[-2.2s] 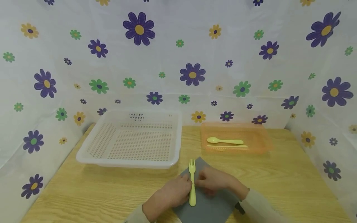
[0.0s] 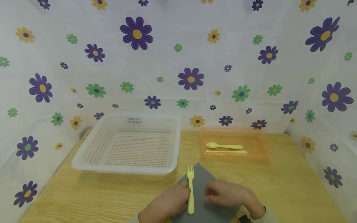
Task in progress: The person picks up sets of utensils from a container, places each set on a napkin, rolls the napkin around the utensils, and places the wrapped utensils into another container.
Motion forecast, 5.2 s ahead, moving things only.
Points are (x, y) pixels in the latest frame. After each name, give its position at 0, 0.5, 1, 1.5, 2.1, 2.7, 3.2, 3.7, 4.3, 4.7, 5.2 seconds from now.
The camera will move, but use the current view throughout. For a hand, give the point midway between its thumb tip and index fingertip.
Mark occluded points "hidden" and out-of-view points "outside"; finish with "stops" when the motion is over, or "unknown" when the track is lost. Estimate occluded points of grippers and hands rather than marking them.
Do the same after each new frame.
left hand: (180, 193) (180, 193) (179, 193) (180, 192) (198, 178) (202, 152) (200, 141) stops
right hand: (198, 194) (197, 193) (198, 192) (199, 193) (210, 172) (222, 147) (224, 144) stops

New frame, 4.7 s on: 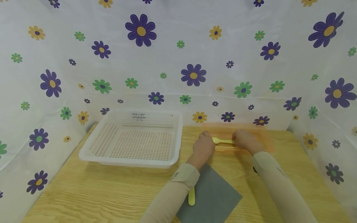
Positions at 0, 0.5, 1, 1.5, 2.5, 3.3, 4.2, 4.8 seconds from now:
yellow plastic spoon: (227, 141) (227, 139) (227, 137) (231, 129) (227, 120) (220, 131) (213, 141) (208, 150)
left hand: (200, 136) (200, 135) (201, 135) (200, 136) (199, 137) (201, 144) (199, 152) (191, 161)
right hand: (225, 140) (224, 139) (224, 138) (226, 131) (219, 125) (210, 129) (204, 139) (200, 147)

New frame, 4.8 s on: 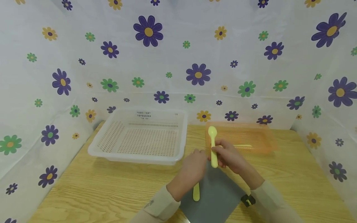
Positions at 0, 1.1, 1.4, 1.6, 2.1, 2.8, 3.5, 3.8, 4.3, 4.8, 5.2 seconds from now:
yellow plastic spoon: (213, 147) (209, 164) (209, 169) (209, 171) (207, 175) (205, 175) stops
left hand: (195, 158) (188, 174) (187, 176) (187, 178) (186, 179) (187, 179) (187, 178) (187, 178) (187, 178) (188, 177) (190, 176)
right hand: (205, 145) (201, 161) (200, 165) (200, 164) (199, 166) (197, 168) stops

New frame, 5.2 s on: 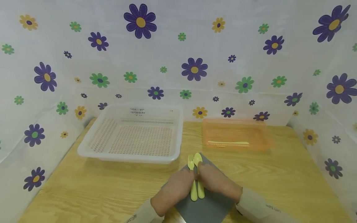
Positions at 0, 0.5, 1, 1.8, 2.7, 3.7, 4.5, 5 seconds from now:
left hand: (186, 176) (185, 176) (184, 178) (184, 177) (184, 177) (193, 169) (202, 145) (200, 139)
right hand: (190, 168) (190, 167) (190, 167) (190, 171) (191, 175) (201, 168) (219, 147) (222, 136)

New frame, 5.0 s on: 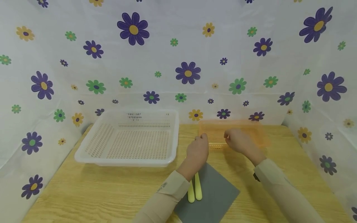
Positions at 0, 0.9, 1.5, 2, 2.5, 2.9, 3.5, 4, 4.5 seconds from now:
yellow plastic knife: (224, 144) (224, 144) (225, 142) (224, 142) (222, 138) (222, 130) (221, 128) (219, 125) (221, 124)
right hand: (218, 137) (218, 139) (219, 140) (217, 140) (217, 137) (215, 133) (215, 131) (213, 130) (213, 127)

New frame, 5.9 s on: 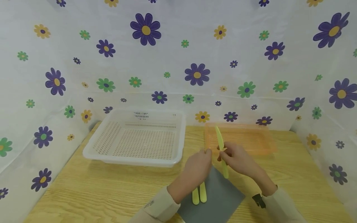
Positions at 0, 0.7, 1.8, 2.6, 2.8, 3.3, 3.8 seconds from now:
yellow plastic knife: (222, 152) (216, 178) (210, 178) stops
left hand: (201, 156) (189, 175) (185, 182) stops
right hand: (210, 149) (206, 172) (200, 168) (201, 166) (201, 165) (202, 169) (202, 178)

